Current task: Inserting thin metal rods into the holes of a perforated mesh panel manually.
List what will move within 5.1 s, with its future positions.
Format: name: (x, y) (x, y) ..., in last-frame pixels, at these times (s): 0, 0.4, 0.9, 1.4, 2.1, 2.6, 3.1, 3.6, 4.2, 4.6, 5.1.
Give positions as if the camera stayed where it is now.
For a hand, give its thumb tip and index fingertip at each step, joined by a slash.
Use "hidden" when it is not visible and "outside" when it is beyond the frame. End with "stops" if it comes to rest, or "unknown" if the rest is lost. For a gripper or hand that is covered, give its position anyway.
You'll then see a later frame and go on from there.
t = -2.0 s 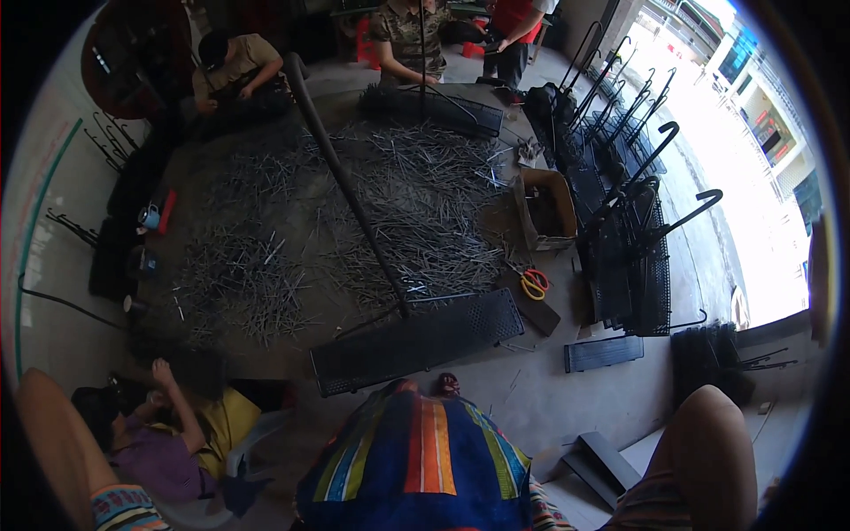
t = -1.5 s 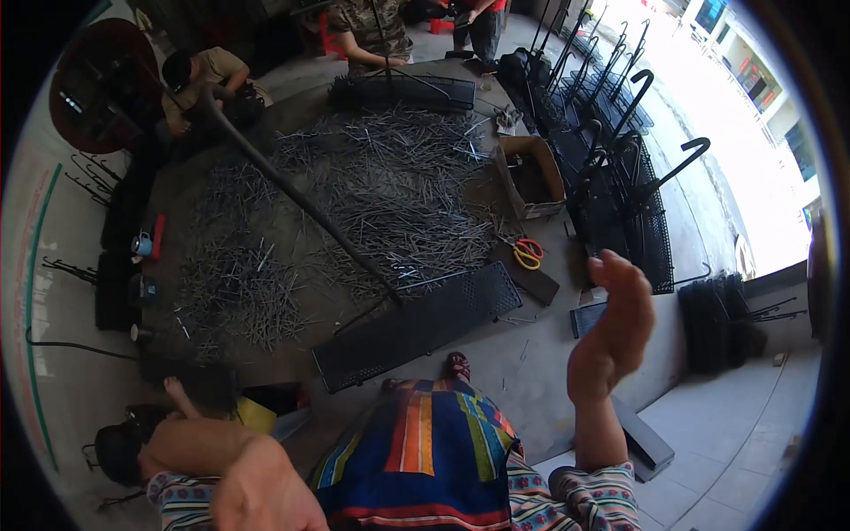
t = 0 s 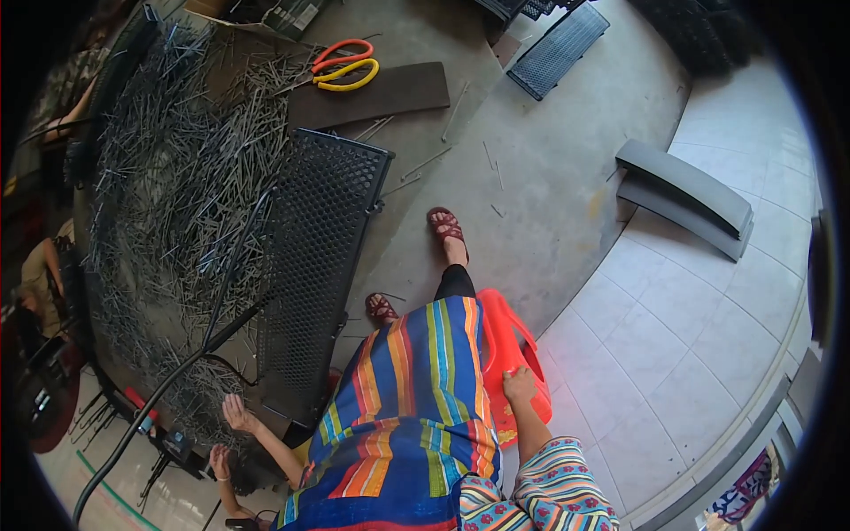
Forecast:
black mesh rack with long hook: (316, 265) (316, 265) (316, 265) (316, 265) (316, 265) (316, 265) (317, 271) (322, 270) (342, 263) (344, 266) (339, 250)
red plastic stool: (511, 365) (517, 366) (510, 366) (511, 297) hidden hidden hidden hidden hidden hidden (523, 281)
orange and yellow scissors: (335, 69) (335, 69) (335, 69) (335, 69) (335, 69) (335, 69) (335, 69) (335, 69) (353, 81) (428, 37) (457, 33)
left hand: (257, 364)/(256, 353) (223, 422)/(218, 410) (235, 415)/(227, 404) (246, 416)/(241, 410) (322, 366)/(320, 360) (353, 390)/(346, 387) (297, 384)/(298, 384) (269, 378)/(273, 376) (266, 386)/(273, 387) (262, 387)/(266, 385) (330, 332)/(305, 309)
right hand: (505, 374)/(520, 368) (513, 375)/(535, 366) (486, 374)/(484, 366) (619, 466)/(606, 466) (519, 222)/(506, 225) (496, 201)/(489, 203) (385, 156)/(387, 122) (419, 153)/(432, 142) (374, 66)/(372, 63) (457, 41)/(451, 35) (605, 202)/(607, 187)

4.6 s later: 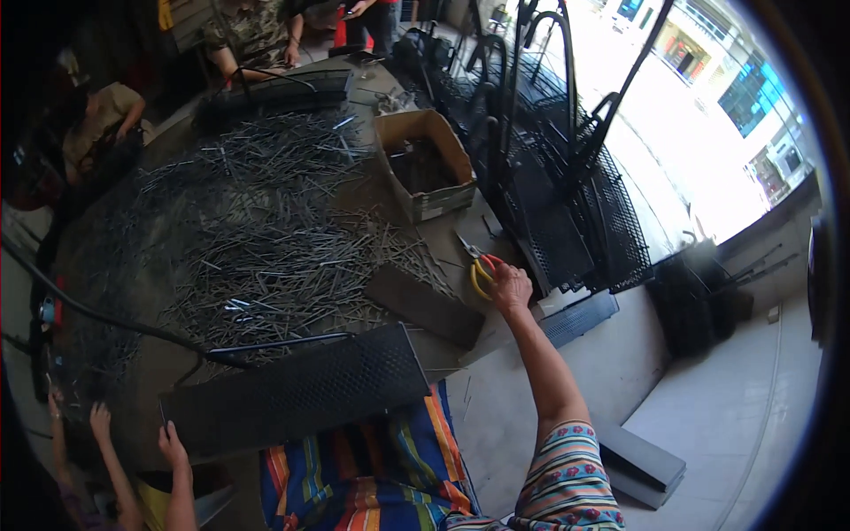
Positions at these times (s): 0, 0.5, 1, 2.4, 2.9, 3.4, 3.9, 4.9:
black mesh rack with long hook: (299, 394) (318, 378) (311, 358) (306, 344) stops
thin gray perforated sheet: (641, 454) (641, 454) (641, 454) (636, 445) (638, 444) (639, 444) (636, 445) (644, 436)
left hand: (167, 422)/(169, 424) (281, 432)/(280, 401) (351, 393)/(364, 355) (346, 387)/(352, 350) (346, 388)/(352, 350) (346, 388)/(351, 351) (347, 388)/(354, 352) (352, 392)/(357, 354)
right hand: (497, 280)/(496, 273) (545, 441)/(551, 430) (644, 485)/(656, 482) (651, 477)/(659, 478) (654, 476)/(661, 478) (655, 476)/(662, 479) (652, 475)/(660, 477) (667, 456)/(667, 458)

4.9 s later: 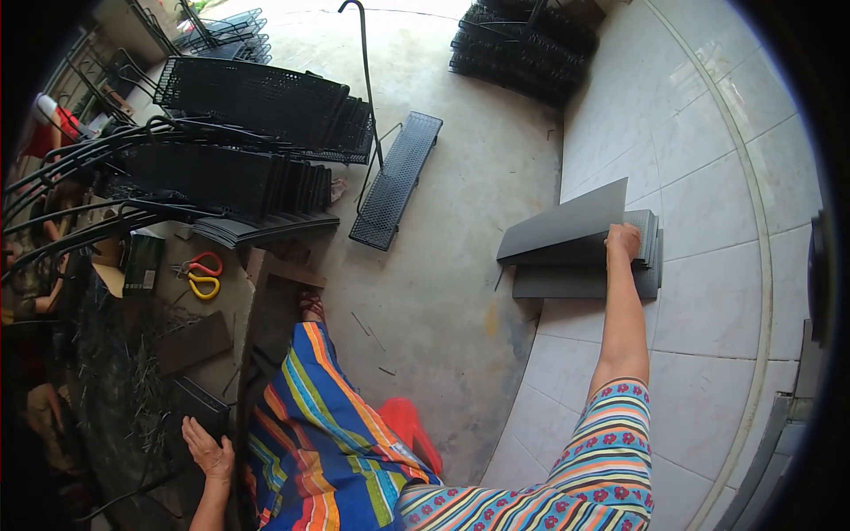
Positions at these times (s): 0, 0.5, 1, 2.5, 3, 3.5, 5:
black mesh rack with long hook: (197, 427) (207, 470) (205, 473) (205, 473) (219, 478) (248, 509) (231, 516)
thin gray perforated sheet: (564, 223) (521, 219) (395, 389) (355, 367) (362, 401) (362, 382) (326, 375)
left hand: (219, 442)/(189, 420) (231, 444)/(197, 420) (359, 428)/(351, 401) (165, 452)/(173, 447) (152, 461)/(156, 460) (173, 511)/(190, 526) (199, 521)/outside
right hand: (614, 225)/(618, 225) (554, 226)/(561, 231) (420, 392)/(426, 390) (432, 391)/(453, 401) (424, 388)/(447, 388) (369, 344)/(384, 320) (303, 352)/(305, 341)

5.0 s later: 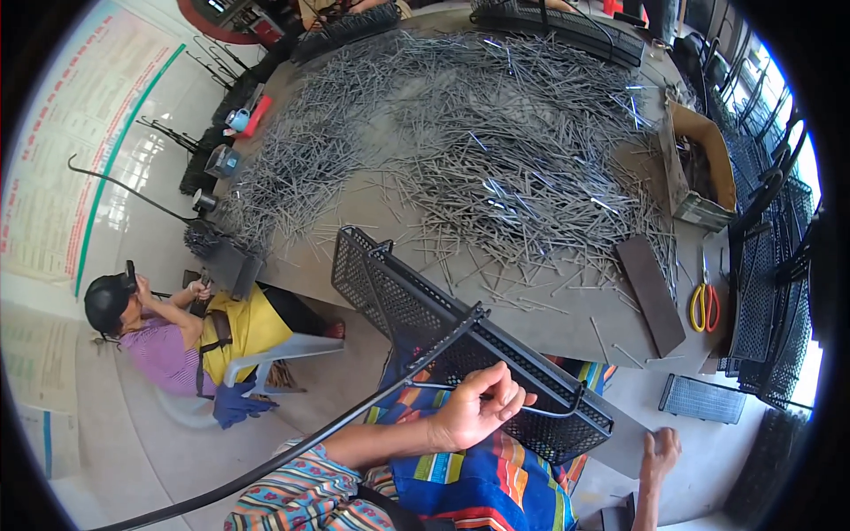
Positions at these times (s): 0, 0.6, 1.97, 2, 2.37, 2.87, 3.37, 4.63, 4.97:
black mesh rack with long hook: (458, 352) (466, 352) (461, 338) (458, 338) (452, 335) (460, 332) (480, 335) (487, 308) (526, 303)
thin gray perforated sheet: (622, 442) (513, 355) hidden hidden hidden hidden hidden hidden hidden
dark brown rectangular board: (649, 293) (649, 293) (573, 295) (557, 308) (499, 254) (585, 349) (646, 261) (701, 296) (701, 296)
left hand: (498, 364)/(491, 402) (503, 374)/(492, 407) (486, 335)/(475, 377) (485, 339)/(474, 381) (491, 354)/(476, 392) (485, 329)/(471, 364) (511, 259)/(515, 293) (358, 256)/(356, 262) (397, 292)/(386, 292)
right hand: (654, 436)/(660, 435) (626, 417)/(613, 416) (605, 312)/(609, 310) (582, 320)/(586, 315) (512, 258)/(515, 252) (608, 350)/(613, 344) (663, 276)/(667, 272) (616, 354)/(624, 352) (665, 316)/(676, 324)

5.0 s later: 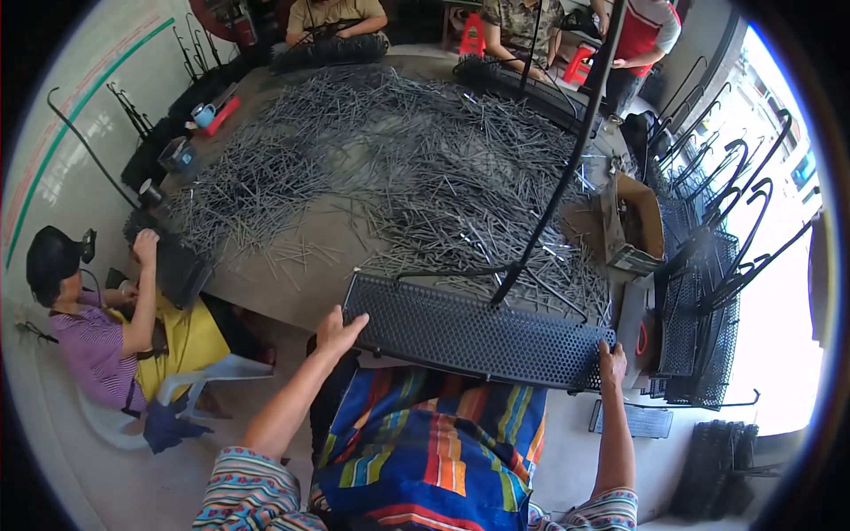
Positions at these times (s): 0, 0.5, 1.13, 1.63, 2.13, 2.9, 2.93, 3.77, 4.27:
left hand: (363, 317)/(348, 318) (373, 254)/(374, 237) outside outside outside outside outside unknown

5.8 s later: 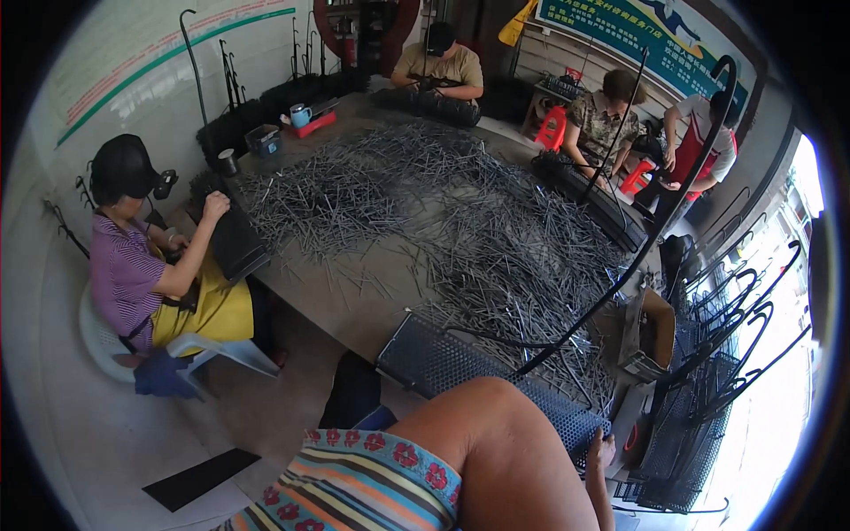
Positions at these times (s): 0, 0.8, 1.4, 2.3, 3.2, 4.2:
black mesh rack with long hook: (494, 382) (507, 401) (514, 395) (498, 393) (499, 397) (490, 399)

